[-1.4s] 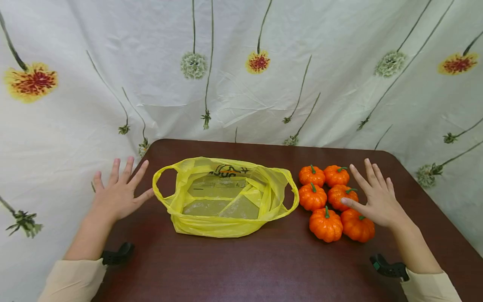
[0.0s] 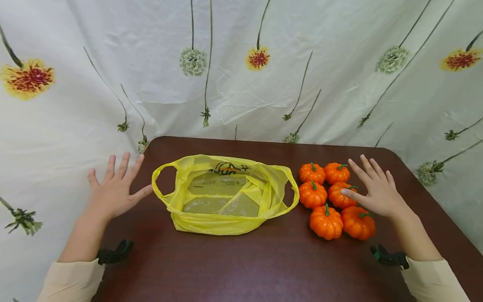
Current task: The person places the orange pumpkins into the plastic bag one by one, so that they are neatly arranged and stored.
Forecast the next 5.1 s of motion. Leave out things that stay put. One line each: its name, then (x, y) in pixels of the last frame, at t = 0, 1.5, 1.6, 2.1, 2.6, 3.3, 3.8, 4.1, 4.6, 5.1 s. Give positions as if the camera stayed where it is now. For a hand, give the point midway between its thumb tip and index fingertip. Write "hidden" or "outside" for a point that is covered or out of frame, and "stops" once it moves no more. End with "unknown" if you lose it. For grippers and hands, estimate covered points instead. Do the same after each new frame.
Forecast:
small orange pumpkin: (337, 174) (337, 174) (337, 174) (335, 172) (335, 171) (332, 157) (322, 154) (314, 152) (294, 151) (276, 152)
left hand: (139, 169) (163, 186) (164, 187) (168, 190) (169, 193) (171, 194) (172, 195) stops

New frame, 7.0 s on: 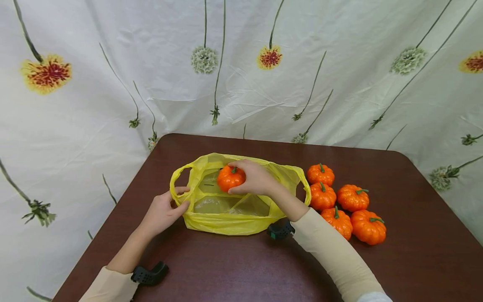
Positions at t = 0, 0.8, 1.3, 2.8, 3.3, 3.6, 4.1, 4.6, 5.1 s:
small orange pumpkin: (232, 179) (215, 181) stops
right hand: (219, 178) (203, 180) (203, 179) (211, 178) (224, 180) (231, 180) (254, 170) (293, 158) (309, 156)

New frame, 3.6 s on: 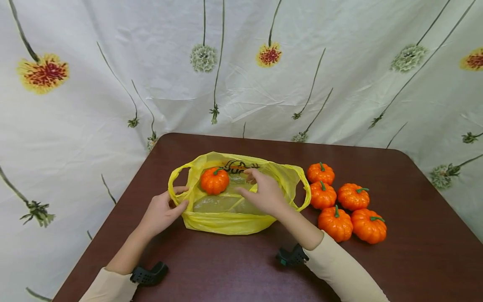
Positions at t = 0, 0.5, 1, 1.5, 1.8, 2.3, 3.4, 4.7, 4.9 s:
small orange pumpkin: (321, 174) (321, 174) (321, 174) (321, 174) (321, 174) (319, 174) (318, 164) (298, 151) (290, 153)
right hand: (231, 180) (253, 169) (293, 157) (309, 155) (313, 159) (311, 167) (308, 157) (290, 145) (282, 146)

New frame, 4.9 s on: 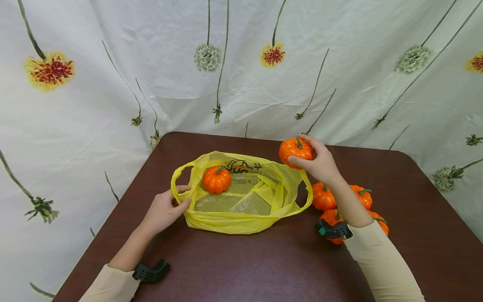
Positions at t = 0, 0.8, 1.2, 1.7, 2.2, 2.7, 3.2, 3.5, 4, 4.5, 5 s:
small orange pumpkin: (296, 153) (272, 163) (262, 169) (248, 177) (244, 178) stops
right hand: (285, 146) (259, 158) (249, 163) (235, 173) (231, 175) (233, 174) (232, 175) (231, 177) (234, 176) (247, 179) (270, 182)

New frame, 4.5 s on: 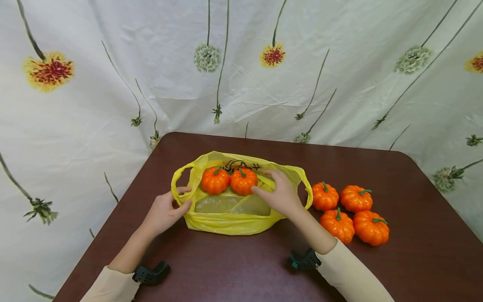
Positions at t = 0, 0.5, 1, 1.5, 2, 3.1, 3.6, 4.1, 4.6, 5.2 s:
small orange pumpkin: (355, 199) (355, 199) (355, 199) (355, 199) (355, 199) (355, 199) (356, 198) (360, 194) (365, 190) (366, 183)
right hand: (247, 179) (270, 182) (296, 184) (325, 187) (354, 186) (351, 194) (346, 194) (350, 190) (356, 185) (357, 179)

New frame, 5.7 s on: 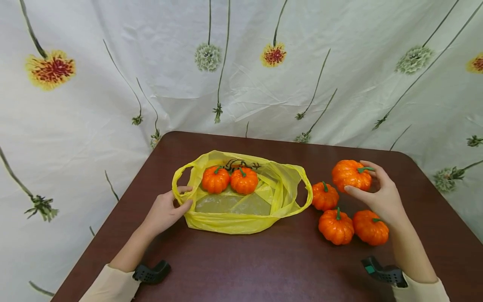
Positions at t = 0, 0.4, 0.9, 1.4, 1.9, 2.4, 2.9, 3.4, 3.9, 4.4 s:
small orange pumpkin: (352, 177) (327, 175) (294, 172) (276, 176) (268, 181) (268, 183) (271, 184) stops
right hand: (344, 173) (319, 171) (285, 169) (266, 174) (257, 178) (258, 180) (263, 179) (262, 178) (268, 178) (278, 180)

